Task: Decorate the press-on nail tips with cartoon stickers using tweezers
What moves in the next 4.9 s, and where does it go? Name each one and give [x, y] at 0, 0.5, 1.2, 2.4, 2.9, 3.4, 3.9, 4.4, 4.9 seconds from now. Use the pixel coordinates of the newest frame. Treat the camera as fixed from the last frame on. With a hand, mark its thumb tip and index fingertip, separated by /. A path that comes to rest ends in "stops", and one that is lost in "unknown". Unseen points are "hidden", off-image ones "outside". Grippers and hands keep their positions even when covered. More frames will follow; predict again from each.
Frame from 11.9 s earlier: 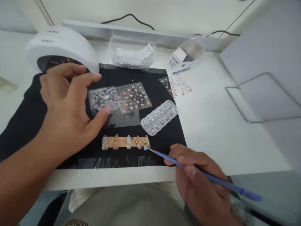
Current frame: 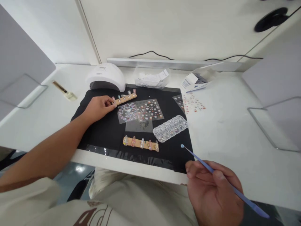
blue-purple tweezers: [223, 180] [220, 177] [218, 175] [216, 174] [218, 175] [218, 175] [218, 176] [219, 175] [224, 177]
left hand: [114, 105]/[113, 101] [113, 105]/[111, 102] [113, 103]/[112, 99] [126, 134]/[130, 141] [126, 134]/[128, 142] [129, 136]/[129, 140] [127, 134]/[129, 141] [128, 136]/[129, 141] [131, 141]/[131, 140]
right hand: [213, 169]/[210, 164] [210, 167]/[208, 163] [209, 164]/[206, 160] [206, 162]/[205, 161] [206, 162]/[204, 158] [206, 163]/[205, 159] [207, 163]/[204, 159] [207, 163]/[205, 160] [214, 165]/[210, 161]

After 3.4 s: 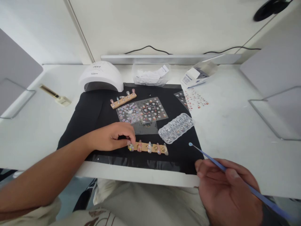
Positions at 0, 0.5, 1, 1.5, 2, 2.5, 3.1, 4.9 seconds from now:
blue-purple tweezers: [238, 180] [239, 181] [239, 179] [247, 182] [241, 182] [233, 180] [223, 176] hidden
small blue cartoon sticker: [190, 144] [190, 145] [191, 145] [193, 145] [187, 146] [182, 148] [172, 151] hidden
left hand: [134, 142]/[134, 146] [131, 140]/[134, 147] [133, 141]/[134, 146] [137, 147]/[136, 145] [135, 141]/[134, 147] [132, 141]/[133, 148] [132, 139]/[139, 133] [165, 154]/[163, 151]
right hand: [222, 165]/[220, 162] [223, 166]/[220, 162] [222, 166]/[220, 162] [233, 168]/[227, 164] [227, 168]/[221, 163] [219, 166]/[213, 162] [207, 164]/[202, 162] unknown

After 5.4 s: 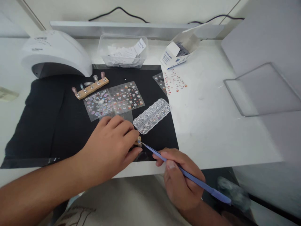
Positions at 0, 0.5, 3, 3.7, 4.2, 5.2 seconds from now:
blue-purple tweezers: [186, 173] [185, 172] [187, 172] [195, 170] [273, 143] [183, 85]
left hand: [139, 142]/[136, 139] [138, 143]/[136, 139] [139, 143]/[136, 139] [74, 100]/[76, 93] [91, 109]/[97, 112] [105, 113]/[104, 94]
right hand: [167, 159]/[160, 155] [168, 159]/[159, 154] [169, 159]/[163, 155] [180, 156]/[173, 154] unknown

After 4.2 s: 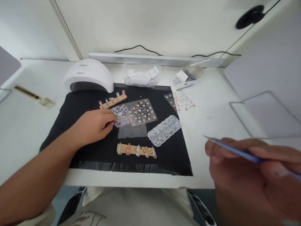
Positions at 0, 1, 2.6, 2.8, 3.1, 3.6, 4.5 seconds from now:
blue-purple tweezers: [263, 161] [194, 110] hidden [196, 111] [202, 113] [203, 109] [174, 107]
clear sheet of pastel cartoon stickers: [121, 115] [121, 117] [108, 125] [104, 119] stops
clear sheet of white and orange stickers: [142, 112] [142, 112] [142, 112] [144, 113] [145, 114] [144, 115] [144, 117]
left hand: [113, 122]/[116, 124] [121, 125]/[122, 108] [113, 127]/[111, 123] [136, 114]/[136, 107] [145, 113]/[147, 104] unknown
right hand: [276, 162]/[260, 153] [180, 104]/[174, 104] unknown

